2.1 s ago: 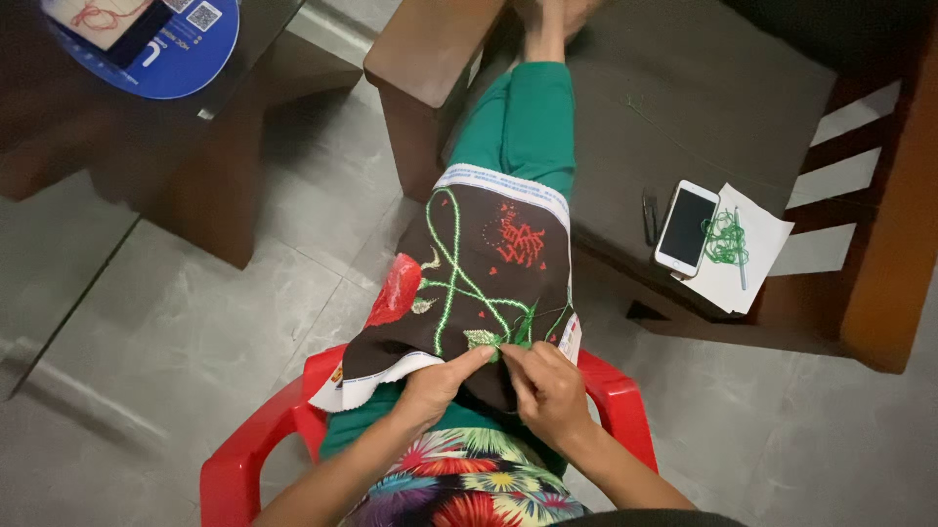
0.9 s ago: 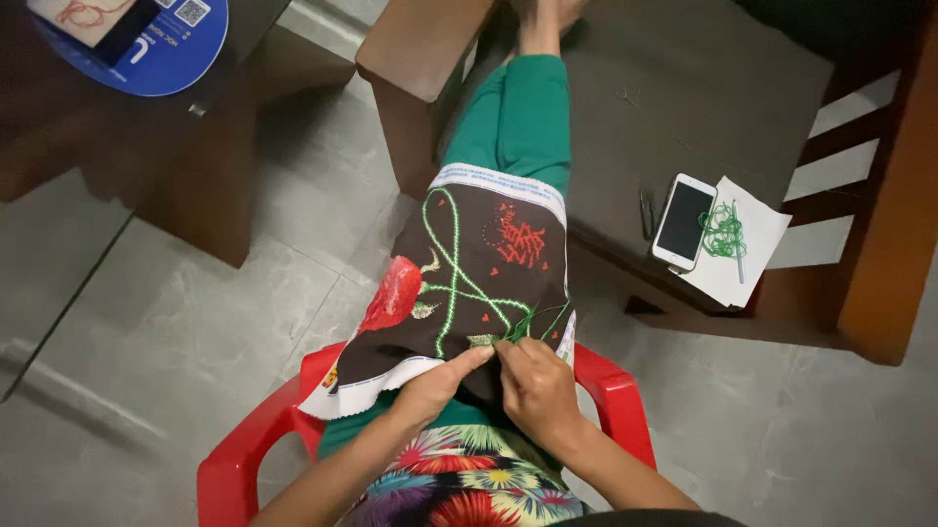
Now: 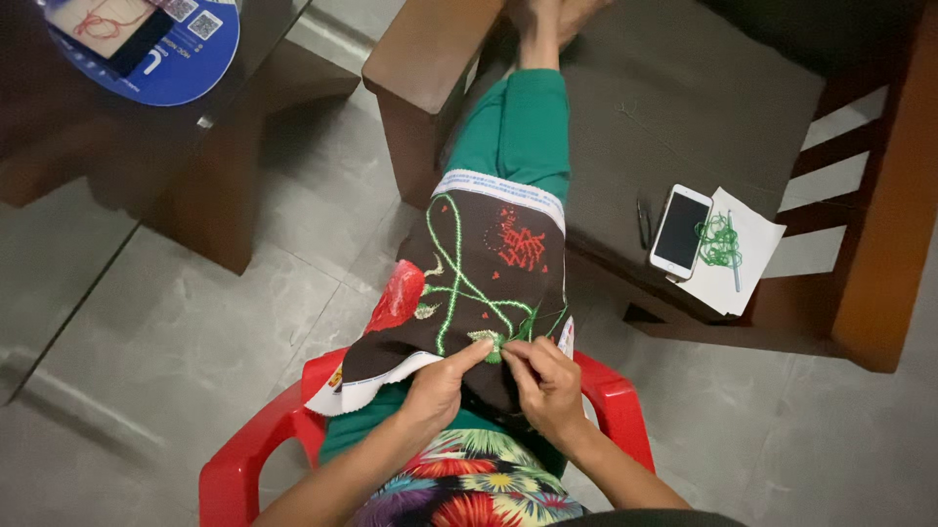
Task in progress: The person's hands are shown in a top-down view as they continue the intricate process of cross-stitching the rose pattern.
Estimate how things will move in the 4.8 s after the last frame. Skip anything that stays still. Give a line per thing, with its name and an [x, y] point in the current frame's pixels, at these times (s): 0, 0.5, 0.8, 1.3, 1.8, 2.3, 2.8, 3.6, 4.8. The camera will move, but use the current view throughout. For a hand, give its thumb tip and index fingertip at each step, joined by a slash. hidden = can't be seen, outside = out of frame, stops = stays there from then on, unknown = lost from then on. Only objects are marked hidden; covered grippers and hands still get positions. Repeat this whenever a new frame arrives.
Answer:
needle with green thread: [503, 346] [502, 345] [501, 348] [504, 348] [504, 347] [497, 331] [505, 335] [533, 339] [510, 350]
right hand: [508, 355]/[505, 350] [508, 355]/[502, 349] [507, 357]/[503, 351] [513, 360]/[506, 348] [518, 360]/[506, 349] [509, 346]/[500, 336] [509, 339]/[506, 337] [538, 347]/[533, 342] [524, 364]/[512, 356]

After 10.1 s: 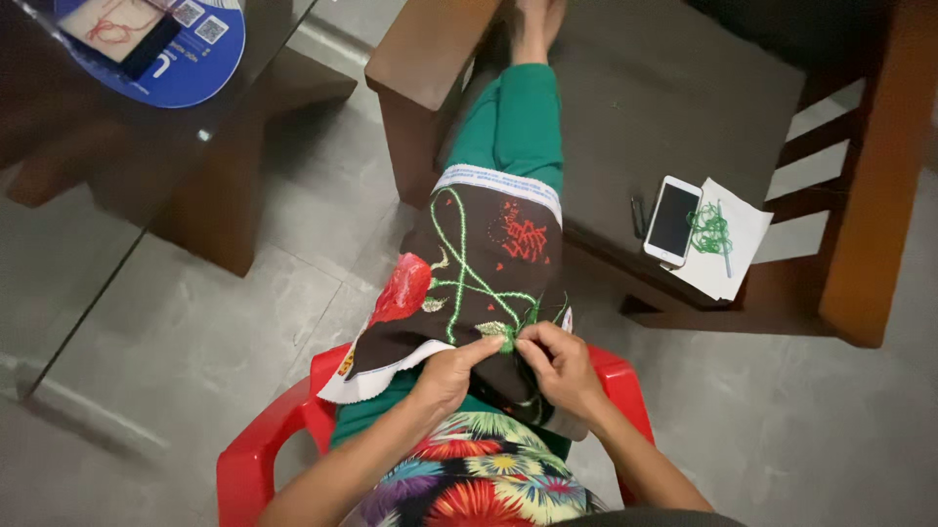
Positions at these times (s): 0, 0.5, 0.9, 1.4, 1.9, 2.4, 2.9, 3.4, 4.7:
needle with green thread: [514, 340] [502, 330] [495, 335] [488, 249] [901, 72] [544, 307] [501, 359] [534, 334] [507, 340]
left hand: [497, 346]/[500, 336] [506, 321]/[510, 327] [506, 332]/[507, 330] [491, 336]/[502, 336] [497, 349]/[494, 331] [494, 341]/[494, 327] [484, 338]/[487, 327] [493, 347]/[492, 341] [492, 344]/[488, 335]
right hand: [516, 342]/[516, 345] [507, 335]/[507, 336] [505, 342]/[500, 341] [485, 274]/[489, 279] [935, 75]/[930, 83] [552, 340]/[544, 308] [507, 364]/[507, 360] [543, 342]/[534, 342] [526, 353]/[511, 340]

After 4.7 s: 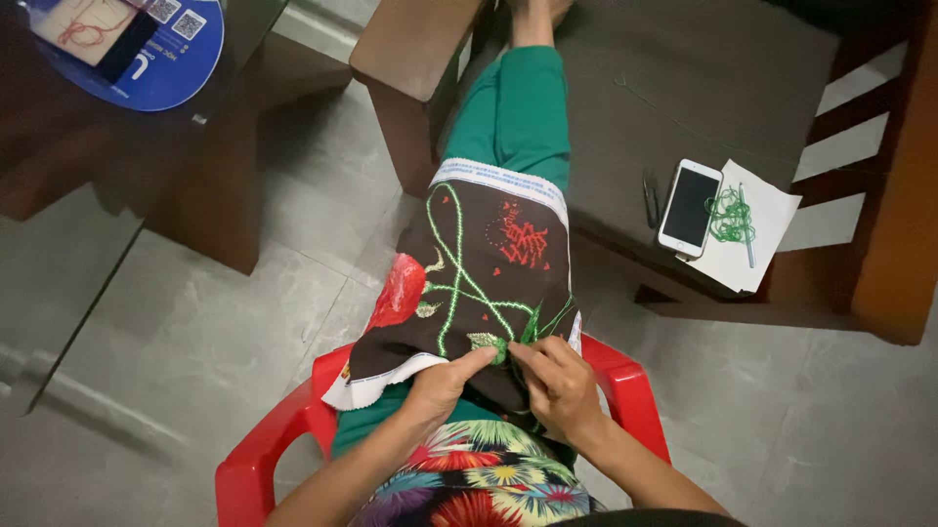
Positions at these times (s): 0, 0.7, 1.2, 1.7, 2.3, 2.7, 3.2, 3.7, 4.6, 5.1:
needle with green thread: [509, 346] [508, 344] [507, 345] [507, 345] [508, 353] [507, 349] [509, 338] [492, 349] [497, 329] [506, 342]
left hand: [493, 348]/[491, 337] [493, 348]/[492, 329] [494, 349]/[495, 331] [494, 350]/[492, 333] [497, 352]/[499, 351] [494, 349]/[497, 340] [489, 356]/[499, 351] [474, 356]/[482, 350] [479, 347]/[490, 343] [478, 357]/[488, 351]
right hand: [529, 358]/[512, 346] [529, 358]/[512, 346] [522, 358]/[510, 345] [520, 356]/[510, 347] [515, 357]/[511, 357] [512, 360]/[509, 348] [522, 351]/[512, 344] [494, 358]/[492, 350] [500, 331]/[502, 332] [510, 350]/[509, 352]

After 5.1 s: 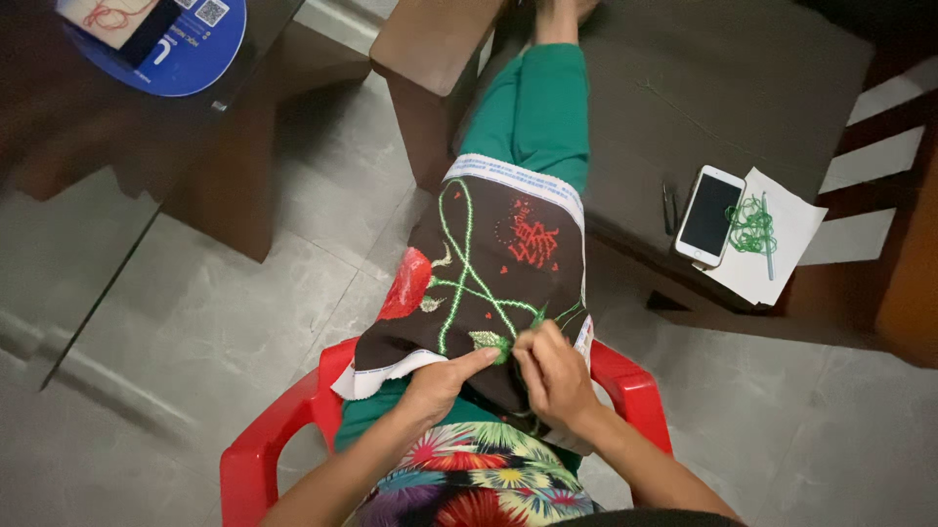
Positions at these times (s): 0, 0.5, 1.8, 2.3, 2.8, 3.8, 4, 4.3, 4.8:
left hand: [485, 358]/[496, 352] [492, 353]/[495, 347] [494, 348]/[497, 335] [497, 347]/[499, 341] [498, 345]/[504, 342] [500, 347]/[503, 342] [499, 347]/[500, 340] [499, 353]/[505, 342] [510, 342]/[511, 345]

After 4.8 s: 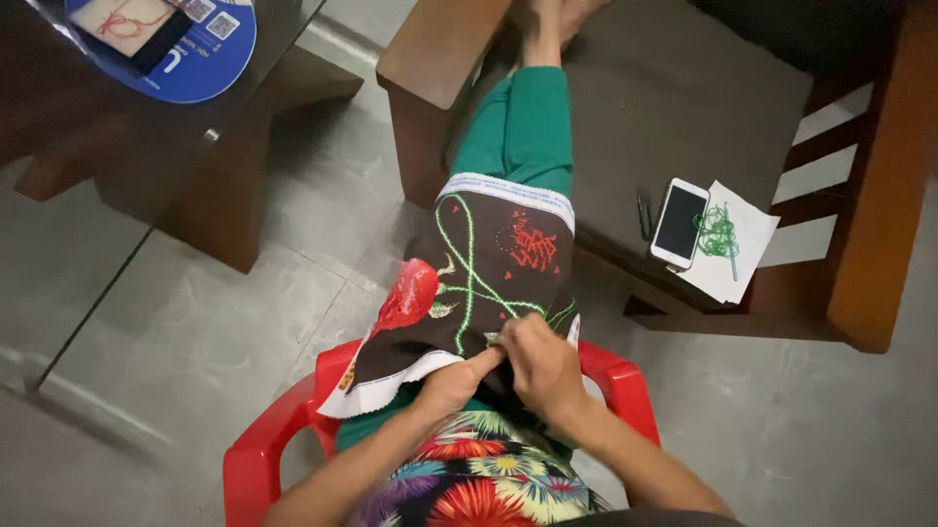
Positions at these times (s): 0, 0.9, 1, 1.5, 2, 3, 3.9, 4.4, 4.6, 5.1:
needle with green thread: [501, 335] [803, 140] [832, 150] [556, 302] [508, 333] [511, 346] stops
left hand: [510, 331]/[509, 336] [499, 349]/[492, 339] [501, 349]/[498, 346] [497, 342]/[492, 330] stops
right hand: [504, 335]/[506, 338] [890, 122]/[877, 125] [914, 137]/[889, 151] [572, 312]/[572, 292] [516, 330]/[515, 336] [521, 357]/[515, 345] stops

